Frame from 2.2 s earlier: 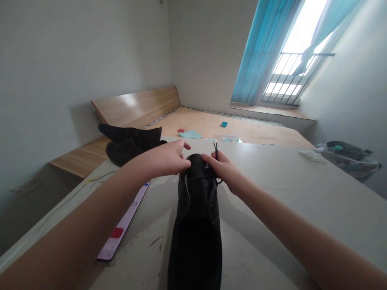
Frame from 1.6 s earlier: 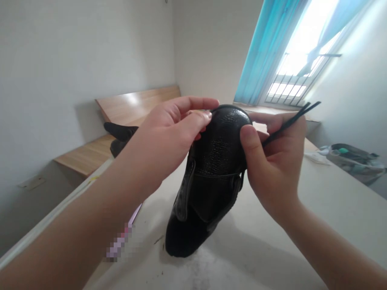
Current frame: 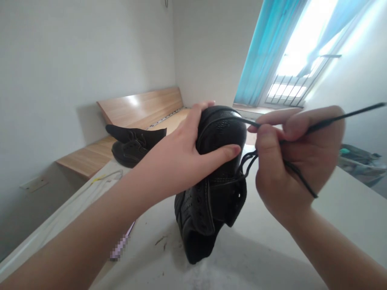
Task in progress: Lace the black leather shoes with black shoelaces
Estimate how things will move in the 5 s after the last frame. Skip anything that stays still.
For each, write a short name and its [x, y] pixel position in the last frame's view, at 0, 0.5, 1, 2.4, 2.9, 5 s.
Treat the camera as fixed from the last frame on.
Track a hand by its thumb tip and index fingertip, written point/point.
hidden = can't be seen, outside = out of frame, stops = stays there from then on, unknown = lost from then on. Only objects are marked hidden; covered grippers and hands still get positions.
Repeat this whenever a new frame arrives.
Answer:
black leather shoe: [213, 189] [227, 221] [206, 218] [198, 234] [198, 237] [201, 236]
black shoelace: [254, 149] [212, 154] [219, 168] [243, 147] [242, 147] [193, 197]
left hand: [240, 147]/[217, 104] [221, 160]/[215, 157] [205, 167]/[197, 177] [229, 185]/[221, 186] [242, 176]/[238, 182] [192, 151]/[180, 158]
right hand: [260, 128]/[281, 146] [217, 150]/[224, 149] [214, 153]/[219, 152] [268, 132]/[288, 129] [263, 124]/[280, 119] [235, 214]/[241, 234]

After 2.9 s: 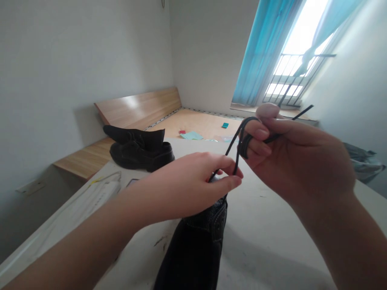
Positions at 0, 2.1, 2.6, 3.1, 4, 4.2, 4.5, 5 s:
black shoelace: [238, 147] [191, 197] [189, 197] [200, 196] [204, 201] [202, 199] [212, 200] [200, 193]
left hand: [239, 174]/[236, 181] [190, 150]/[178, 158] unknown
right hand: [258, 123]/[274, 118] [233, 212]/[240, 231] [231, 214]/[240, 233] [231, 212]/[237, 231] [226, 209]/[226, 215] stops

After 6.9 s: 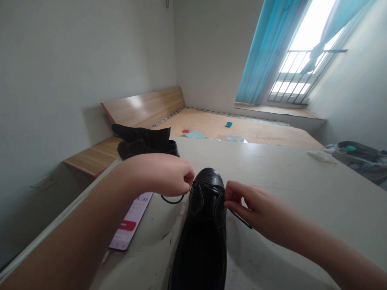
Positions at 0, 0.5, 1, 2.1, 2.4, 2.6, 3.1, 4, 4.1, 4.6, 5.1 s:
black leather shoe: [203, 225] [202, 224] [201, 224] [202, 225] [214, 228] [215, 228] [219, 231] [215, 231] stops
black shoelace: [207, 186] [207, 186] [207, 186] [207, 188] [211, 190] [212, 191] [216, 191] [217, 192] [221, 194] [216, 203] [217, 198]
left hand: [187, 189]/[179, 195] [192, 187]/[185, 192] [193, 189]/[186, 193] [191, 188]/[184, 194] [195, 192]/[189, 198] [194, 194]/[188, 200] [192, 193]/[191, 200] [194, 195]/[194, 204] [195, 196]/[195, 203] [200, 197]/[202, 199] [197, 194]/[204, 189]
right hand: [229, 203]/[232, 209] [227, 203]/[231, 208] [227, 203]/[229, 208] [219, 217]/[219, 206] [239, 218]/[222, 204] [235, 210]/[227, 206] [234, 202]/[242, 207] [234, 188]/[234, 200] [247, 180]/[247, 196] [218, 211]/[211, 210] [213, 206]/[200, 203]

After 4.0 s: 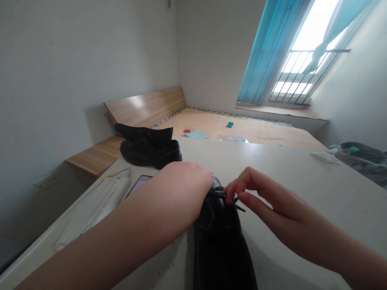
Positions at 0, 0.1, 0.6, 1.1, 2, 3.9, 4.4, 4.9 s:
black leather shoe: [221, 232] [221, 232] [219, 232] [222, 229] [220, 224] [211, 245] stops
black shoelace: [223, 193] [228, 196] [221, 204] [222, 200] [224, 190] [257, 184] [240, 175] [237, 178]
left hand: [200, 196]/[200, 205] [200, 197]/[201, 204] [205, 198]/[207, 200] [202, 195]/[208, 190] [203, 199]/[200, 205] [255, 207]/[250, 201] [253, 194]/[236, 199] [247, 199]/[218, 208]
right hand: [240, 190]/[240, 202] [254, 182]/[254, 199] [223, 212]/[216, 211] [217, 207]/[204, 204] [226, 167]/[231, 179] unknown

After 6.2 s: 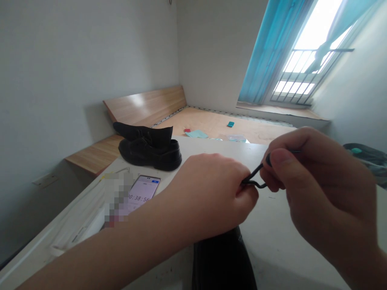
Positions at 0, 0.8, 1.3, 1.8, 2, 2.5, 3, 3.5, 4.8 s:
black shoelace: [253, 178] [248, 166] [233, 168] [240, 180] [239, 181] [240, 179] [243, 179] [244, 179] [242, 175]
left hand: [250, 187]/[230, 201] [252, 152]/[249, 180] [246, 138]/[238, 161] [244, 167]/[256, 179] [243, 169]/[254, 182] [243, 164]/[247, 176] [245, 166]/[253, 177] [247, 165]/[253, 177] [244, 155]/[238, 180]
right hand: [271, 150]/[271, 170] [282, 144]/[285, 166] [247, 161]/[238, 158] [232, 196]/[246, 212] [232, 193]/[236, 201] [235, 186]/[237, 194] [235, 193]/[238, 200] [235, 198]/[241, 199] [272, 151]/[265, 154]

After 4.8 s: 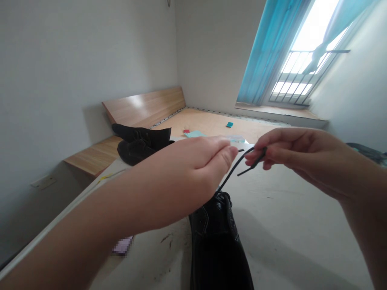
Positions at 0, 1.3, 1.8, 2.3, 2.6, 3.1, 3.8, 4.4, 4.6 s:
black leather shoe: [216, 234] [216, 234] [216, 234] [216, 234] [218, 233] [218, 233] [216, 232] [224, 232] [224, 232]
black shoelace: [230, 172] [217, 198] [219, 198] [217, 199] [218, 199] [218, 197] [210, 203] [233, 194] [239, 196]
left hand: [229, 153]/[225, 178] [195, 178]/[183, 193] [193, 190]/[174, 206] [183, 195]/[171, 212] [188, 206]/[181, 223] [189, 209]/[179, 220] [200, 204]/[191, 216] [228, 139]/[230, 124] [231, 171]/[246, 170]
right hand: [258, 149]/[253, 152] [254, 150]/[254, 157] [271, 136]/[271, 153] [245, 178]/[247, 185] [237, 186]/[250, 200] [230, 192]/[240, 205] [215, 208]/[210, 216] [263, 149]/[272, 174] [259, 175]/[250, 180]

